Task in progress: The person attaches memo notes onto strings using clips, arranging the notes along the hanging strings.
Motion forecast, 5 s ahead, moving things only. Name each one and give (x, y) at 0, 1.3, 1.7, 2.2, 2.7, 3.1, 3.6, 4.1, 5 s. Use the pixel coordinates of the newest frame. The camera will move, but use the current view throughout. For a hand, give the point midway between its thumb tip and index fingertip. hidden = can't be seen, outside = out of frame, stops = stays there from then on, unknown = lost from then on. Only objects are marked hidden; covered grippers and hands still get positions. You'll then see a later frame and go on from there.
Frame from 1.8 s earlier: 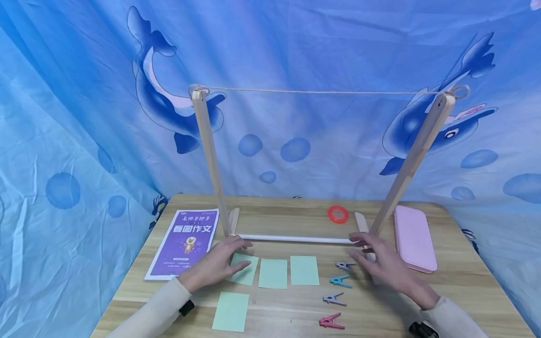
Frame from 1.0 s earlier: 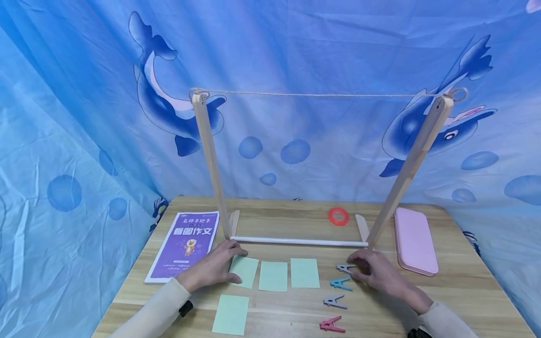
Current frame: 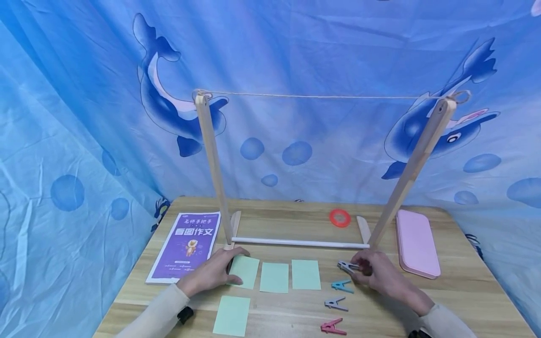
light green memo note: (243, 271) (254, 238) (255, 223) (252, 197) (250, 170) (251, 154) (248, 134) (247, 121) (249, 116)
gray plastic clip: (347, 268) (339, 246) (331, 234) (316, 203) (296, 170) (283, 139) (264, 103) (258, 81) (253, 88)
left hand: (241, 271) (243, 248) (243, 233) (236, 203) (232, 178) (228, 159) (225, 142) (222, 131) (224, 124)
right hand: (349, 273) (336, 250) (325, 236) (310, 207) (291, 167) (279, 132) (260, 89) (249, 63) (244, 72)

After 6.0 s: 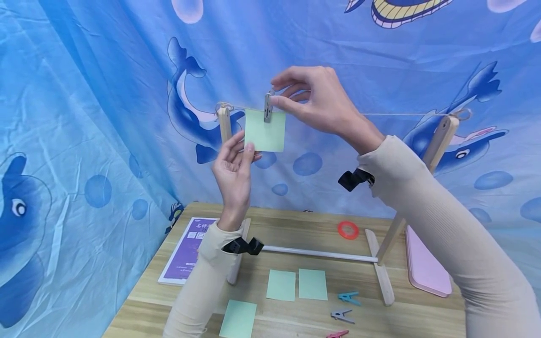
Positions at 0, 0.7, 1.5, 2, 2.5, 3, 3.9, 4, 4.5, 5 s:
left hand: (242, 137) (246, 152) (268, 213) (269, 255) (272, 276) (273, 282) (273, 285) stops
right hand: (267, 91) (302, 114) (339, 219) (353, 256) (348, 278) (345, 294) (347, 299) (348, 300) (348, 299) (347, 296)

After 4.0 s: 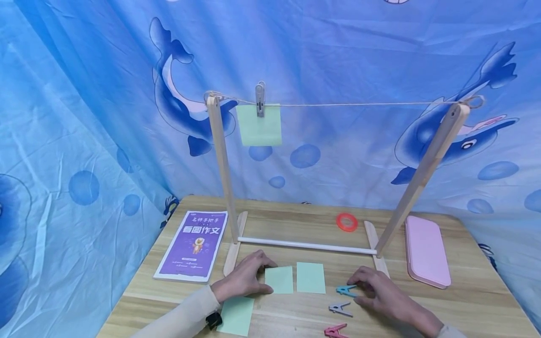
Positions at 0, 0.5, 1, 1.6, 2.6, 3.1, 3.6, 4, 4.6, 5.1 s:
light green memo note: (279, 280) (279, 278) (280, 277) (283, 261) (286, 233) (287, 212) (290, 198) (292, 185) (293, 161) (297, 147)
turquoise plastic clip: (346, 291) (346, 289) (345, 286) (345, 273) (344, 238) (336, 226) (335, 204) (330, 179) (322, 142) (315, 117)
left hand: (271, 282) (270, 280) (269, 283) (269, 271) (269, 239) (269, 218) (272, 206) (272, 193) (273, 171) (277, 156)
right hand: (346, 296) (347, 295) (346, 292) (345, 278) (341, 242) (334, 228) (334, 206) (328, 181) (324, 140) (320, 104)

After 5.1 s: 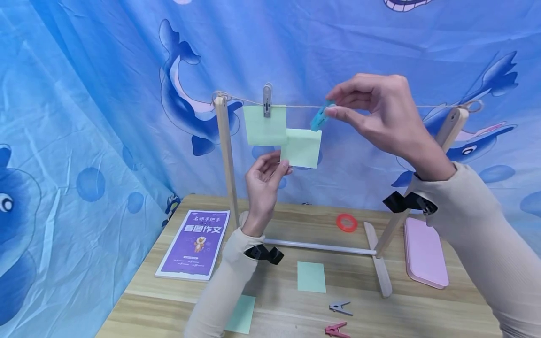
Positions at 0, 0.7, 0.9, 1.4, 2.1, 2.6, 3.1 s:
light green memo note: (301, 148) (303, 138) (305, 136) stops
turquoise plastic clip: (320, 117) (313, 94) (311, 98) (310, 99) (310, 105) (307, 105) (306, 107)
left hand: (281, 157) (282, 150) stops
right hand: (325, 105) (314, 78) (310, 83) (309, 84) (306, 91) stops

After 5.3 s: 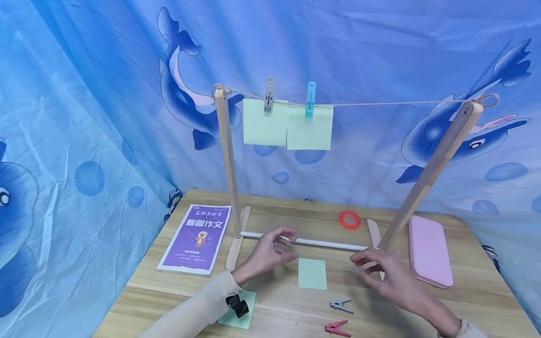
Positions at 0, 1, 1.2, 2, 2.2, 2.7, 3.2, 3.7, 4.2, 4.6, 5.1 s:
light green memo note: (312, 274) (312, 274) (312, 274) (313, 275) (313, 277) (313, 275) (311, 261) (315, 254) (318, 249) (319, 239) (320, 224)
gray plastic clip: (341, 305) (341, 305) (340, 305) (342, 305) (342, 304) (343, 302) (345, 295) (350, 284) (358, 271) (363, 253) (374, 223)
left hand: (294, 247) (299, 272) (302, 273) (304, 278) (304, 279) (303, 279) (301, 274) (302, 262) (304, 255) (305, 243) (304, 226)
right hand: (349, 270) (341, 307) (341, 309) (344, 314) (344, 313) (345, 312) (345, 300) (348, 288) (354, 272) (360, 253) (373, 228)

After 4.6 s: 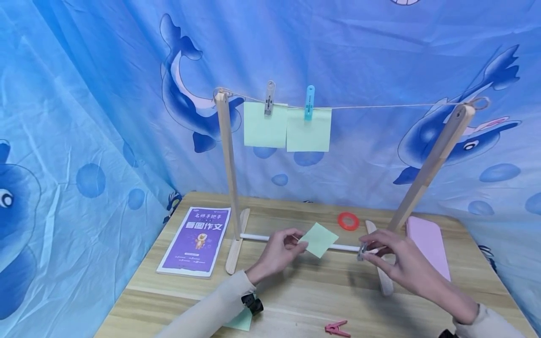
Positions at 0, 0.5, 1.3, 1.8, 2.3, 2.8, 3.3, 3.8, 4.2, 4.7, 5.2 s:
light green memo note: (319, 239) (319, 224) (327, 196) (334, 184) (335, 168) (341, 156) (345, 147) (347, 141) (350, 136) stops
gray plastic clip: (362, 252) (371, 222) (371, 187) (367, 163) (368, 127) (363, 99) (355, 98) (354, 104) (358, 109) stops
left hand: (304, 244) (303, 227) (308, 201) (316, 190) (315, 174) (319, 164) (324, 158) (325, 153) stops
right hand: (359, 253) (371, 227) (375, 187) (373, 158) (377, 117) (374, 86) (360, 86) (356, 91) (358, 95) (356, 99) (353, 96)

